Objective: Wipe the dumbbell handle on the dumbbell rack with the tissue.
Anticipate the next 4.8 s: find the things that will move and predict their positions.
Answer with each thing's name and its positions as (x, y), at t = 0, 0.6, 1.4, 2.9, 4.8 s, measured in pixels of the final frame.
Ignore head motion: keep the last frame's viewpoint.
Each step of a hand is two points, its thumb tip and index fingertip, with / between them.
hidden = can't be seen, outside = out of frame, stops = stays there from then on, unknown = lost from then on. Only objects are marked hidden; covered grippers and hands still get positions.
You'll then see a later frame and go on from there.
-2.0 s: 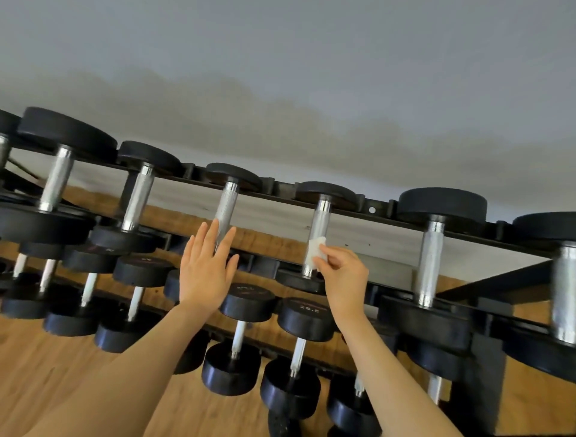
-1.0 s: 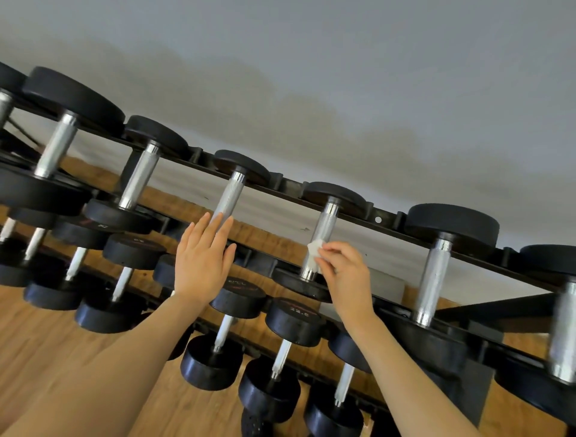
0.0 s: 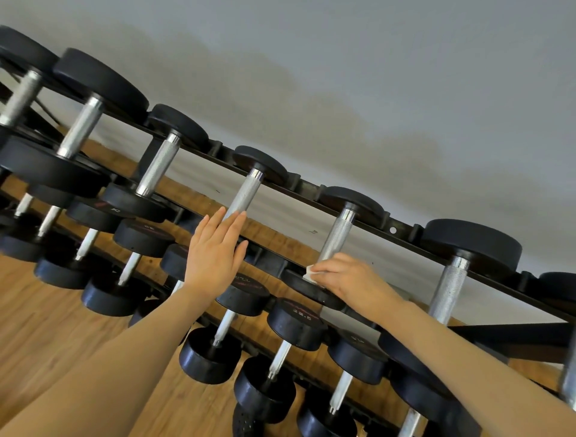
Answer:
small white tissue: (311, 274) (311, 274) (318, 259) (317, 274) (332, 277)
right hand: (332, 299)/(312, 276) (325, 288)/(312, 273) (334, 277)/(322, 261) (319, 280)/(318, 274) (334, 274)/(324, 269)

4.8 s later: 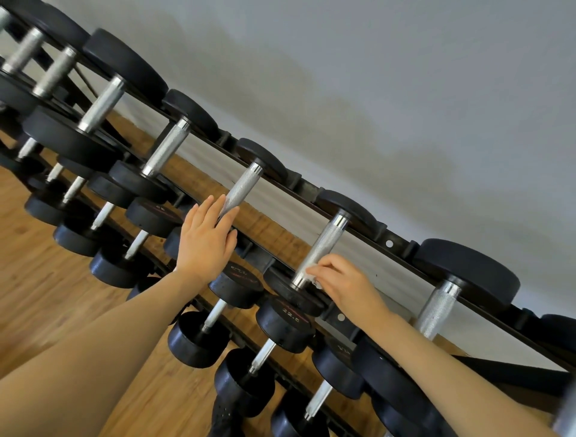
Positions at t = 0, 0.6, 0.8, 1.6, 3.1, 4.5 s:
small white tissue: (315, 281) (410, 292) (445, 322) (437, 304) (416, 314) (407, 325)
left hand: (230, 231)/(231, 208) (307, 300)/(307, 274) (363, 321)/(356, 295) (413, 339)/(388, 303) (408, 343)/(390, 311) (415, 367)/(396, 336)
right hand: (317, 278)/(308, 272) (413, 297)/(406, 284) (446, 332)/(439, 312) (447, 315)/(437, 294) (423, 335)/(420, 314) (418, 347)/(412, 321)

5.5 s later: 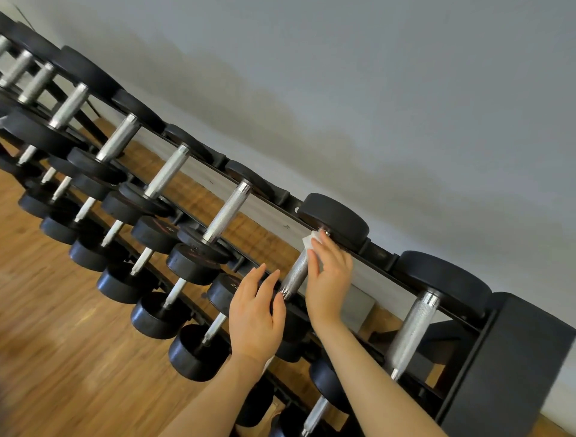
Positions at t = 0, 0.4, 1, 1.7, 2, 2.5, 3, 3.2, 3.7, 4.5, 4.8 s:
small white tissue: (311, 241) (314, 241) (317, 235) (322, 244) (323, 244) (324, 240) (326, 242) (323, 247) (324, 249) (309, 255) (301, 260)
right hand: (311, 250)/(313, 237) (311, 252)/(314, 241) (314, 248)/(318, 236) (315, 257)/(323, 246) (319, 251)/(325, 239) (319, 248)/(322, 238) (323, 249)/(326, 240) (322, 254)/(324, 244) (324, 253)/(325, 243) (304, 261)/(305, 251) (299, 266)/(299, 256)

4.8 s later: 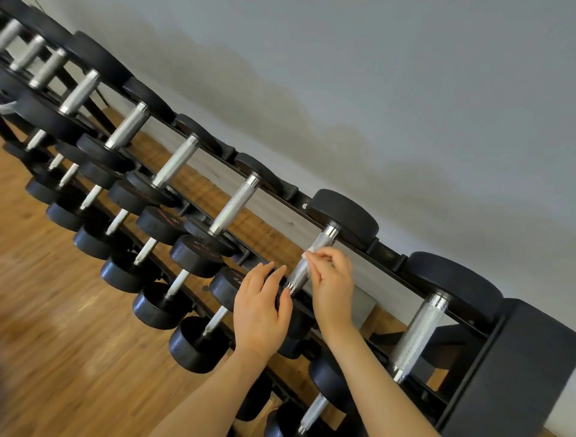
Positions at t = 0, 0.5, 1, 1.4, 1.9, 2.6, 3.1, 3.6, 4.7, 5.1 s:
small white tissue: (308, 257) (311, 248) (306, 255) (292, 271) (291, 271) (286, 283) (291, 270) (285, 285) (289, 287) (297, 280)
left hand: (284, 286)/(282, 270) (286, 287)/(281, 267) (286, 290)/(282, 271) (285, 292)/(274, 269) (286, 294)/(274, 269) (284, 299)/(261, 269) stops
right hand: (306, 262)/(306, 252) (313, 260)/(310, 248) (311, 268)/(304, 252) (299, 275)/(292, 263) (299, 271)/(295, 261) (296, 284)/(286, 274) (298, 273)/(290, 263) (293, 286)/(286, 274) (296, 295)/(293, 285) (302, 289)/(300, 279)

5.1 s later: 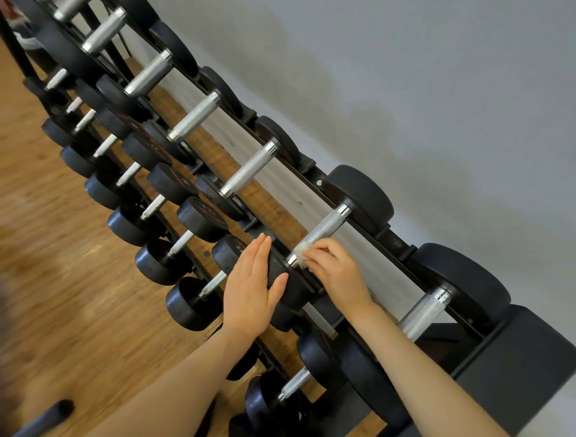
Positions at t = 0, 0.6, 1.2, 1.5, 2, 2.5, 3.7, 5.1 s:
small white tissue: (301, 254) (300, 258) (305, 249) (298, 249) (313, 231) (321, 220) (350, 265) (427, 316)
left hand: (286, 270)/(268, 238) (285, 270)/(267, 237) (285, 269)/(267, 237) (285, 269)/(268, 238) (285, 269)/(268, 237) (285, 269)/(268, 238) (287, 276)/(273, 242) (395, 350)/(363, 316)
right hand: (305, 263)/(304, 253) (304, 265)/(302, 254) (308, 255)/(307, 251) (299, 261)/(299, 253) (315, 240)/(313, 228) (325, 230)/(323, 216) (348, 283)/(352, 263) (432, 328)/(428, 313)

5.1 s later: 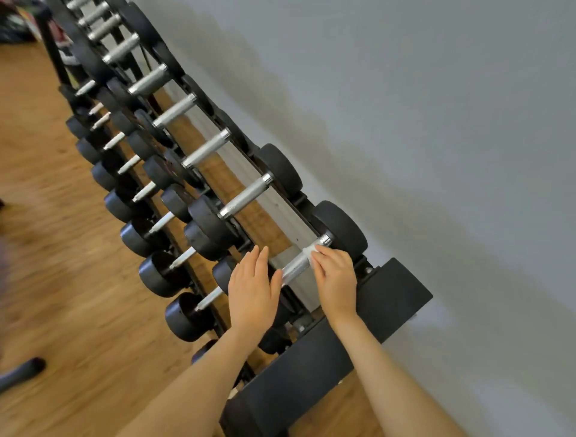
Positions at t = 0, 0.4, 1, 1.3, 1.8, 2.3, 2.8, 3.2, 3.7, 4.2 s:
small white tissue: (311, 251) (307, 247) (307, 244) (302, 246) (307, 243) (311, 240) (304, 246) (314, 246) (316, 241) (320, 242)
left hand: (279, 270)/(263, 248) (275, 269)/(267, 253) (274, 271)/(268, 256) (275, 271)/(269, 257) (274, 272)/(270, 258) stops
right hand: (311, 259)/(313, 251) (307, 256)/(308, 247) (309, 260)/(311, 242) (303, 262)/(304, 243) (307, 257)/(308, 241) (311, 257)/(314, 239) (309, 267)/(310, 242) (317, 264)/(318, 243) (313, 254)/(318, 242) (321, 253)/(323, 244)

